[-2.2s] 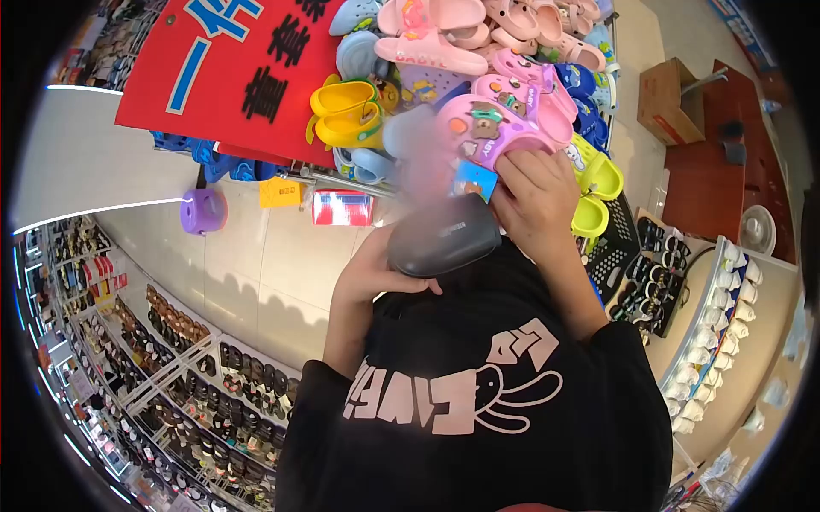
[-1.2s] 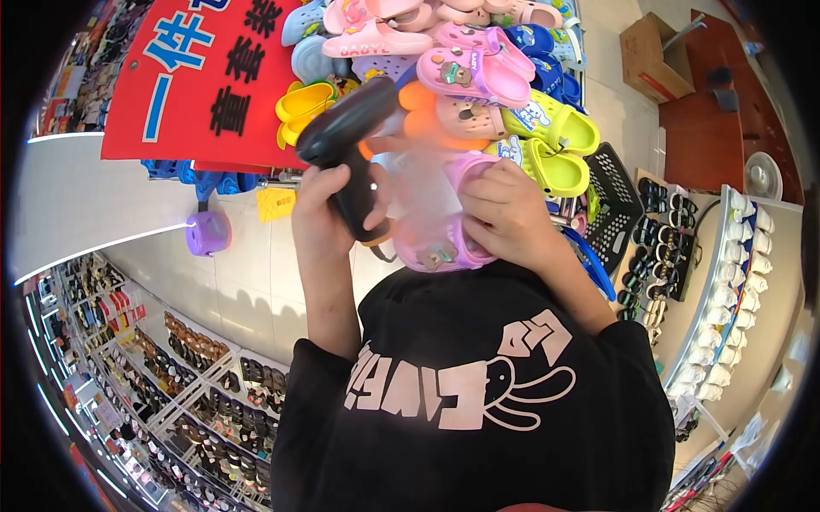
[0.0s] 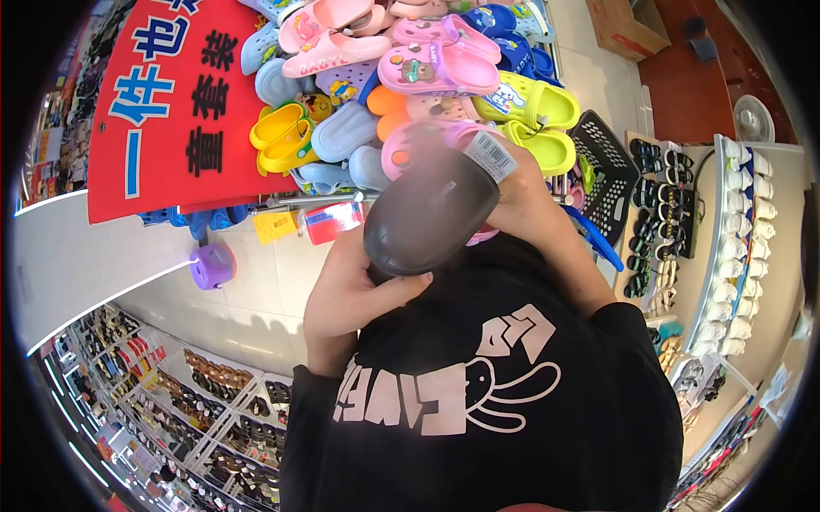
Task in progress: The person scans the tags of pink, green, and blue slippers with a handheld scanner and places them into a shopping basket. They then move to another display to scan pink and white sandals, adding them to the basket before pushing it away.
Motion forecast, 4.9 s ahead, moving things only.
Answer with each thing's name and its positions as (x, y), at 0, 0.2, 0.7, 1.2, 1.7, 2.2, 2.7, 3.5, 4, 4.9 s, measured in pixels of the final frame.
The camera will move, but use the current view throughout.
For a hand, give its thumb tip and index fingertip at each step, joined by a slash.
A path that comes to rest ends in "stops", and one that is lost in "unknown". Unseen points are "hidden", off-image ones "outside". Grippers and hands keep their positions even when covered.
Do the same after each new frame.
black handheld barcode scanner: (429, 218) (436, 210) (352, 194) (426, 175) (579, 215) (606, 227) (608, 221) (617, 219) (635, 202) (651, 125)
pink clogs with bear charms: (438, 154) (431, 155) (462, 179) (512, 169) (534, 197) (521, 236) (527, 180) (531, 115) stops
black shopping basket with blue handle: (600, 177) (600, 177) (600, 177) (600, 177) (600, 177) (600, 177) (600, 177) (616, 176) (617, 152) (638, 76)
left hand: (424, 284)/(421, 246) (432, 277)/(430, 245) (362, 261)/(371, 188) (434, 221)/(442, 184) (584, 247)/(572, 228) (614, 244)/(610, 244) (614, 234)/(610, 231) (622, 230)/(620, 226) (638, 215)/(635, 214) (655, 139)/(656, 138)
right hand: (455, 193)/(454, 158) (451, 194)/(446, 159) (478, 148)/(468, 128) (545, 134)/(515, 135) (622, 184)/(625, 173) (586, 213)/(586, 206) (580, 186)/(578, 183) (603, 245)/(602, 243) (624, 225)/(623, 226) (664, 135)/(659, 134)

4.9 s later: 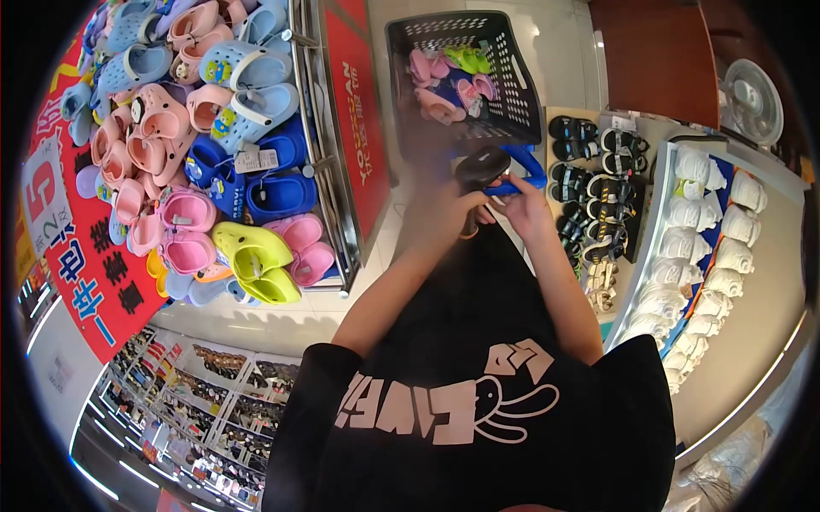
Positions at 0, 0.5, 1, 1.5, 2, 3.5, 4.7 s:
black handheld barcode scanner: (480, 172) (412, 138) (405, 145) (455, 161) (470, 148) (416, 114) (280, 249)
green clogs with bear charms: (468, 60) (468, 60) (468, 60) (468, 60) (468, 60) (445, 33) (194, 99)
black shopping basket with blue handle: (464, 84) (441, 47) (452, 24) (458, 24) (428, 16) stops
left hand: (478, 199)/(489, 191) (432, 157)/(431, 157) (407, 162)/(399, 171) (465, 170)/(454, 175) (479, 158)/(458, 156) (426, 125)/(425, 127) (305, 272)/(225, 219)
right hand: (514, 177)/(506, 175) (545, 98)/(546, 101) outside outside (466, 12)/(459, 5) (460, 11)/(450, 11) (237, 57)/(194, 84)

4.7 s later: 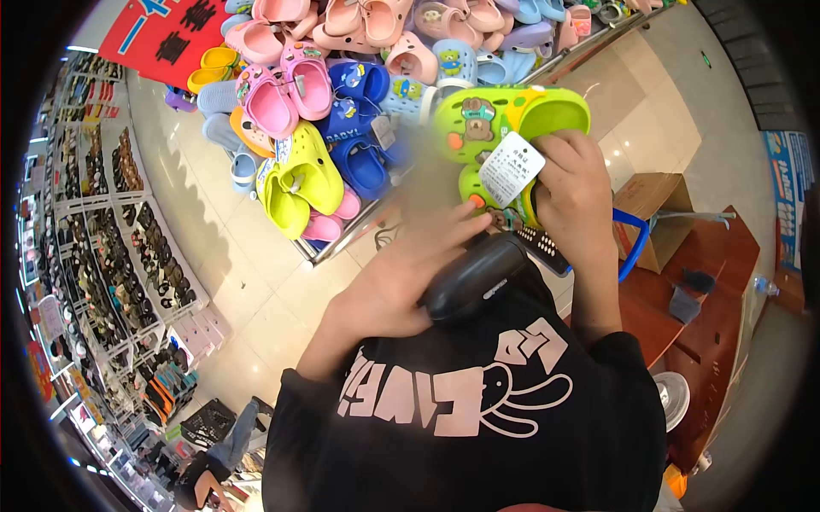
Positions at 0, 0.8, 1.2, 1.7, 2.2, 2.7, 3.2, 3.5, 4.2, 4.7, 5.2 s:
black handheld barcode scanner: (474, 278) (424, 171) (411, 156) (416, 134) (423, 130) (451, 149) (453, 195) (432, 236) (428, 240) (430, 238) (435, 240)
pink clogs with bear charms: (500, 187) (500, 187) (500, 187) (500, 187) (500, 187) (500, 187) (500, 187) (500, 187) (484, 181) (486, 178) (530, 173)
green clogs with bear charms: (510, 143) (474, 85) (486, 128) outside (447, 11) (437, 27) stops
left hand: (449, 289)/(482, 239) (410, 224)/(411, 156) (411, 203)/(406, 146) (425, 169)/(406, 139) (443, 157)/(425, 136) (464, 181)/(454, 155) (450, 217)/(453, 200) (424, 254)/(418, 240) (426, 252)/(422, 233) (429, 249)/(424, 231) (432, 251)/(426, 241)
right hand: (549, 179)/(533, 156) (513, 122)/(500, 98) (510, 139)/(506, 132) (466, 5)/(468, 2) (450, 19)/(450, 13) (456, 37)/(451, 24) (539, 255)/(542, 253) (519, 275)/(516, 275) (486, 193)/(489, 188) (484, 195)/(486, 197) (544, 188)/(532, 187)

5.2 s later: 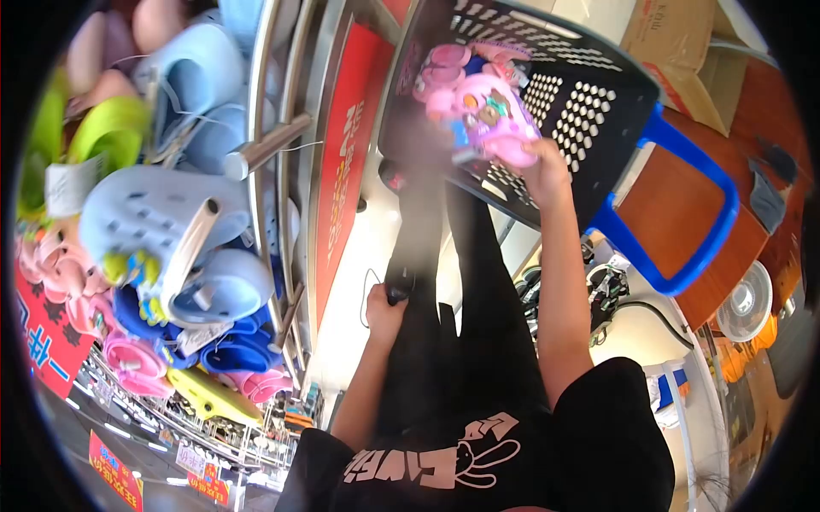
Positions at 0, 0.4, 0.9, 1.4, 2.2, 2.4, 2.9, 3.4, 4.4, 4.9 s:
black handheld barcode scanner: (401, 276) (380, 361) (420, 444) outside outside outside outside outside outside (214, 504)
pink clogs with bear charms: (484, 118) (482, 505) outside outside outside outside outside outside outside outside
left hand: (403, 297)/(390, 286) (391, 413)/(398, 338) (482, 464)/(495, 430) outside outside outside outside outside/(242, 511) outside outside/(229, 506)
right hand: (527, 144)/(502, 145) (576, 484)/(542, 465) outside outside outside outside outside outside outside outside

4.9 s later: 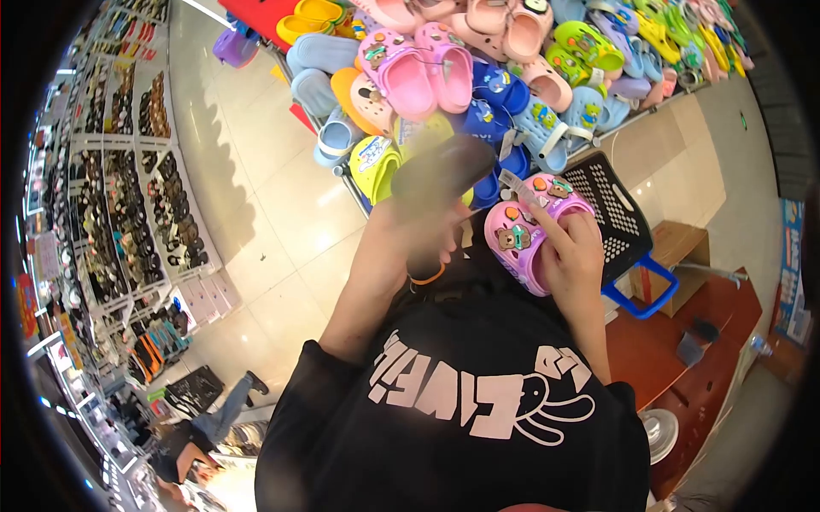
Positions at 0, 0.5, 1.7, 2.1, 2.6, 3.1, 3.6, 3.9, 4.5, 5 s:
black handheld barcode scanner: (439, 182) (337, 172) (340, 188) (368, 204) (553, 250) (614, 309) (636, 321) (648, 309) (667, 221) (680, 162)
pink clogs with bear charms: (538, 233) (372, 51) (320, 13) (327, 21) (327, 21) (327, 21) (327, 21) (327, 21) (327, 21) hidden
black shopping basket with blue handle: (602, 218) (602, 218) (602, 218) (602, 218) (594, 225) (595, 229) (593, 247) (602, 251) (631, 218) (653, 191)
left hand: (440, 211)/(455, 205) (349, 186)/(355, 175) (353, 198)/(358, 191) (380, 222)/(382, 211) (548, 277)/(547, 267) (611, 333)/(610, 325) (636, 338)/(632, 330) (647, 326)/(645, 317) (669, 235)/(664, 229) (682, 170)/(678, 169)
right hand: (553, 238)/(541, 206) (389, 19)/outside (317, 35)/(308, 27) (431, 123)/(421, 109) (634, 309)/(634, 308) (632, 310)/(629, 311) (591, 336)/(593, 331) (595, 338)/(600, 332) (622, 296)/(628, 294) (661, 269)/(664, 266)

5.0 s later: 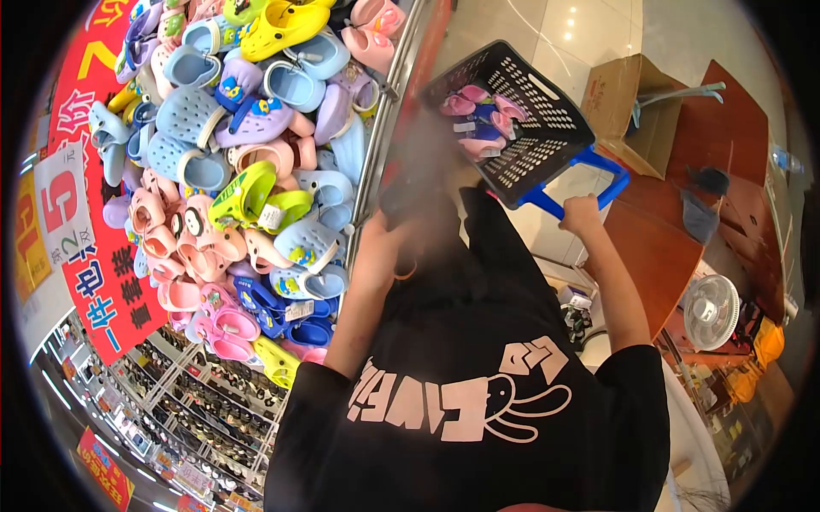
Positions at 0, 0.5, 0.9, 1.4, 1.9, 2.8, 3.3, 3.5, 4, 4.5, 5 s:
black handheld barcode scanner: (413, 198) (447, 188) (465, 205) (449, 169) (446, 170) (448, 89) (577, 140) (605, 151) (515, 211) (396, 245) (315, 220)
pink clogs with cartoon eyes: (464, 101) (464, 101) (464, 101) (464, 101) (469, 97) (564, 73) (625, 117) (634, 117) (525, 100) (242, 29) (223, 47)
black shopping basket with blue handle: (507, 123) (524, 84) (527, 86) (527, 77) stops
left hand: (416, 218)/(419, 209) (447, 203)/(435, 196) (473, 215)/(458, 204) (449, 183)/(438, 165) (452, 177)/(432, 162) (462, 113)/(451, 102) (558, 165)/(556, 128) (591, 180)/(586, 141) (512, 253)/(499, 219) (411, 284)/(392, 254) (323, 251)/(312, 227)
right hand: (565, 227)/(570, 217) (623, 140)/(624, 144) (559, 123)/(565, 119) (480, 74)/(481, 74) (466, 87)/(469, 85) (588, 56)/(587, 44) (667, 109)/(669, 94) (671, 119)/(673, 106) (555, 103)/(559, 82) (229, 24)/(232, 12) (223, 48)/(225, 46)

